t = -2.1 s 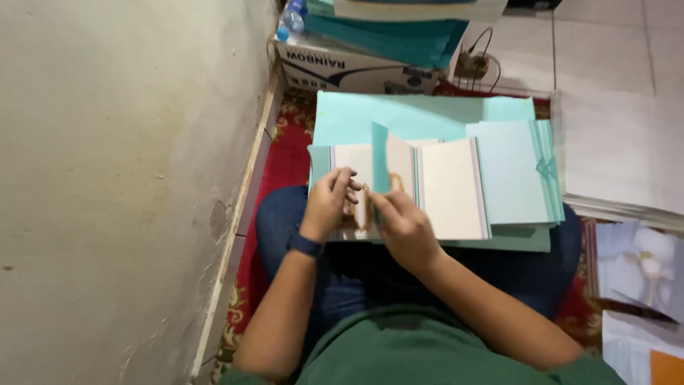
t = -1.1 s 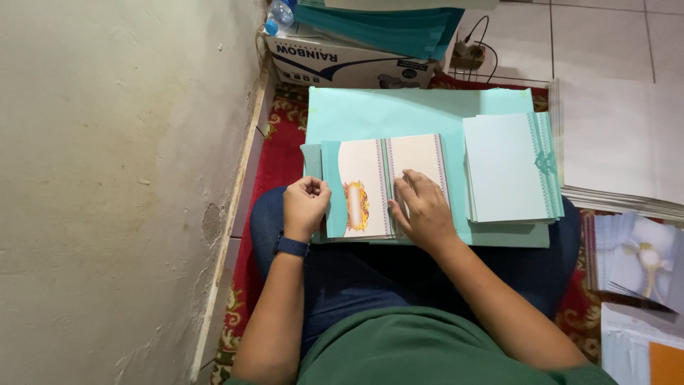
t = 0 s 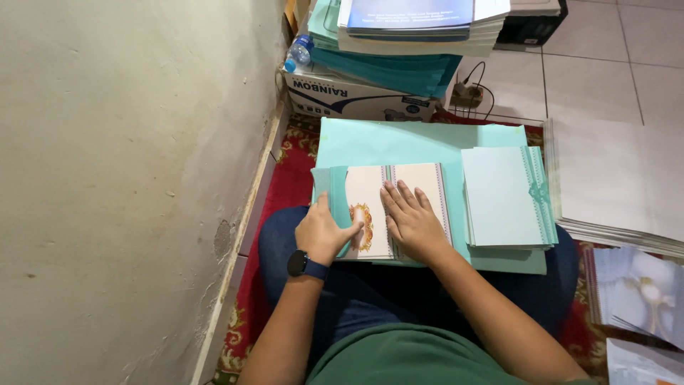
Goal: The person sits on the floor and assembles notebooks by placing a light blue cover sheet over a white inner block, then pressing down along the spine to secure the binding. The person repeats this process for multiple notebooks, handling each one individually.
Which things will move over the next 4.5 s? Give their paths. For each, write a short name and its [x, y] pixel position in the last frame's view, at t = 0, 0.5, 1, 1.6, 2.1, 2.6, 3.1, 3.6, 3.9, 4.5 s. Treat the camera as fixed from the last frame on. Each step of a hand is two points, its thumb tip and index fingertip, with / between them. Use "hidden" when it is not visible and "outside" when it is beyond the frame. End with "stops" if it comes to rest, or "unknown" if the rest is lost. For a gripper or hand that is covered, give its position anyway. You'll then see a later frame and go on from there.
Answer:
left hand: [358, 219]/[325, 195] [320, 221]/[305, 194] [362, 212]/[352, 188] [367, 194]/[353, 168] [372, 196]/[355, 171] [373, 197]/[355, 169] [374, 197]/[355, 170] [372, 197]/[355, 171] [373, 196]/[354, 170] [386, 240]/[372, 208]
right hand: [387, 218]/[380, 192] [388, 218]/[381, 192] [385, 220]/[382, 193] [371, 265]/[375, 208] [371, 249]/[377, 204] [380, 217]/[384, 188] [378, 199]/[380, 172] [380, 185]/[386, 162] [385, 204]/[389, 179] [389, 212]/[386, 186]

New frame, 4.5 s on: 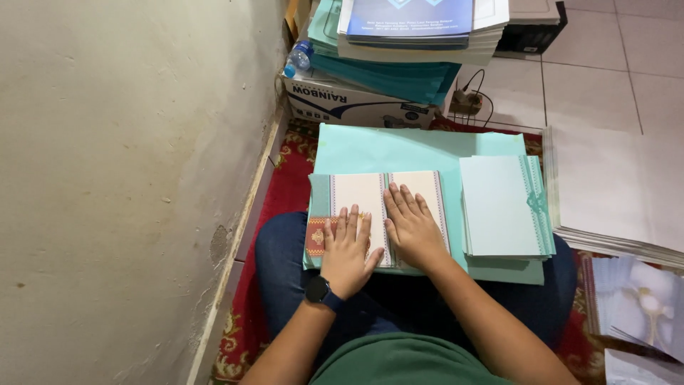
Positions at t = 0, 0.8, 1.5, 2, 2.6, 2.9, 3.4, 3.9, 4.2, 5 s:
left hand: [382, 249]/[369, 216] [372, 210]/[350, 181] [370, 212]/[349, 182] [368, 209]/[349, 182] [369, 209]/[348, 181] [370, 221]/[360, 194] [357, 203]/[341, 178] [363, 211]/[349, 183] stops
right hand: [385, 221]/[383, 193] [378, 200]/[382, 176] [371, 198]/[377, 173] [391, 231]/[401, 203] [381, 211]/[383, 185] [387, 214]/[384, 188] [387, 214]/[384, 187] [391, 226]/[379, 198] [385, 202]/[375, 174] [380, 205]/[376, 180]

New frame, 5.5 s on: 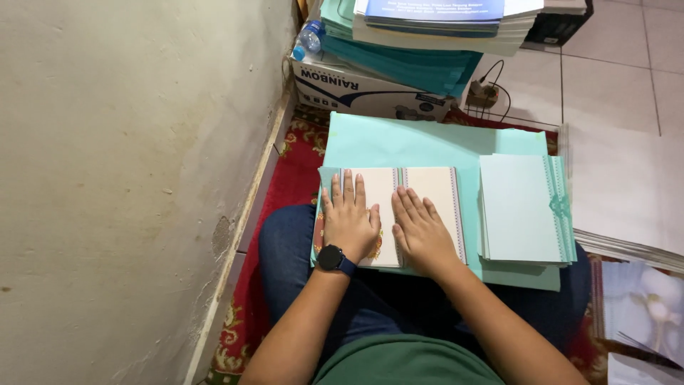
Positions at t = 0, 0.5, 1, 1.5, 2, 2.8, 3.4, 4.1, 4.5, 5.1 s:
left hand: [377, 207]/[360, 177] [390, 250]/[382, 218] [369, 183]/[358, 158] [381, 225]/[373, 197] [389, 235]/[379, 206] [386, 221]/[377, 191] [385, 220]/[377, 191] [369, 203]/[353, 176] [379, 219]/[364, 190] [378, 220]/[364, 191]
right hand: [392, 224]/[392, 195] [390, 202]/[392, 175] [390, 201]/[391, 175] [391, 202]/[392, 175] [392, 202]/[392, 175] [392, 203]/[391, 174] [391, 203]/[392, 174] [391, 203]/[392, 175] [390, 206]/[393, 178] [384, 200]/[393, 170]

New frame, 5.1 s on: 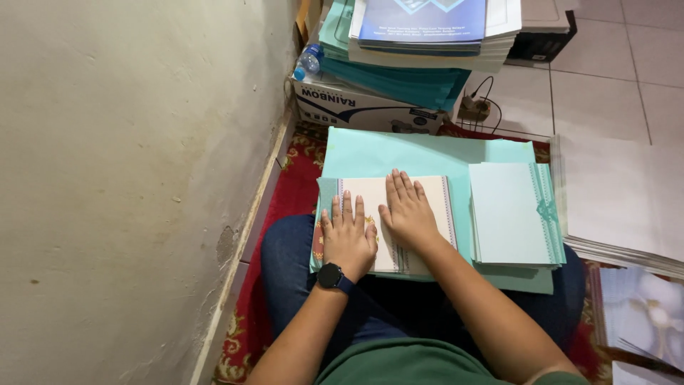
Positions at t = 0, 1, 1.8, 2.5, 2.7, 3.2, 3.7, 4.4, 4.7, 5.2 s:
left hand: [373, 225]/[359, 198] [361, 205]/[343, 181] [364, 219]/[346, 191] [364, 219]/[347, 191] [365, 221]/[346, 191] [365, 221]/[346, 192] [365, 222]/[344, 192] [397, 212]/[387, 186] [380, 231]/[365, 201] [378, 230]/[360, 209]
right hand: [379, 207]/[387, 179] [386, 232]/[390, 202] [376, 216]/[389, 186] [378, 241]/[389, 207] [375, 218]/[388, 187] [380, 240]/[389, 207] [385, 217]/[391, 190] [414, 231]/[408, 203] stops

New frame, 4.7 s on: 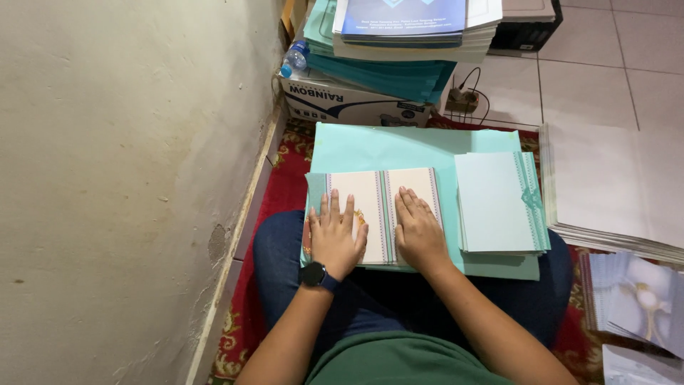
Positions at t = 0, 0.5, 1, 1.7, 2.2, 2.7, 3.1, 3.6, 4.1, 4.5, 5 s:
left hand: [367, 224]/[351, 196] [365, 223]/[347, 203] [366, 221]/[347, 196] [365, 220]/[347, 196] [367, 222]/[348, 196] [365, 220]/[345, 196] [370, 217]/[354, 192] [385, 203]/[380, 179] [397, 204]/[389, 176] [388, 241]/[388, 211] [387, 242]/[386, 214]
right hand: [400, 225]/[395, 196] [399, 224]/[396, 196] [398, 223]/[395, 195] [397, 222]/[394, 195] [374, 207]/[373, 181] [373, 222]/[377, 193] [380, 228]/[380, 199] [391, 231]/[386, 198] [401, 228]/[396, 201] [398, 225]/[396, 206] [478, 211]/[504, 195]

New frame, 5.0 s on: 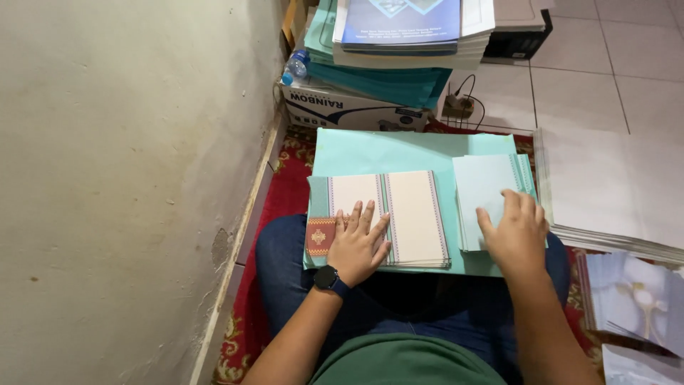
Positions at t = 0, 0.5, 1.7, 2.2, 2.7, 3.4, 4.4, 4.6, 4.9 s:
teal and cream folded card with gold ornament: [495, 202] [493, 203] [492, 204] [503, 201] [483, 206] [472, 197] [382, 220] stops
left hand: [390, 243]/[388, 216] [388, 244]/[387, 216] [389, 243]/[387, 216] [388, 243]/[386, 215] [387, 242]/[385, 215] [382, 240]/[382, 223] [341, 221]/[328, 216] [343, 219]/[332, 219] [345, 217]/[331, 211]
right hand: [478, 211]/[503, 196] [473, 225]/[512, 197] [459, 208]/[490, 197] [493, 207]/[496, 222] [469, 224]/[510, 208] [483, 214]/[498, 192] [379, 248]/[381, 223] [382, 240]/[384, 218] [384, 238]/[385, 218]

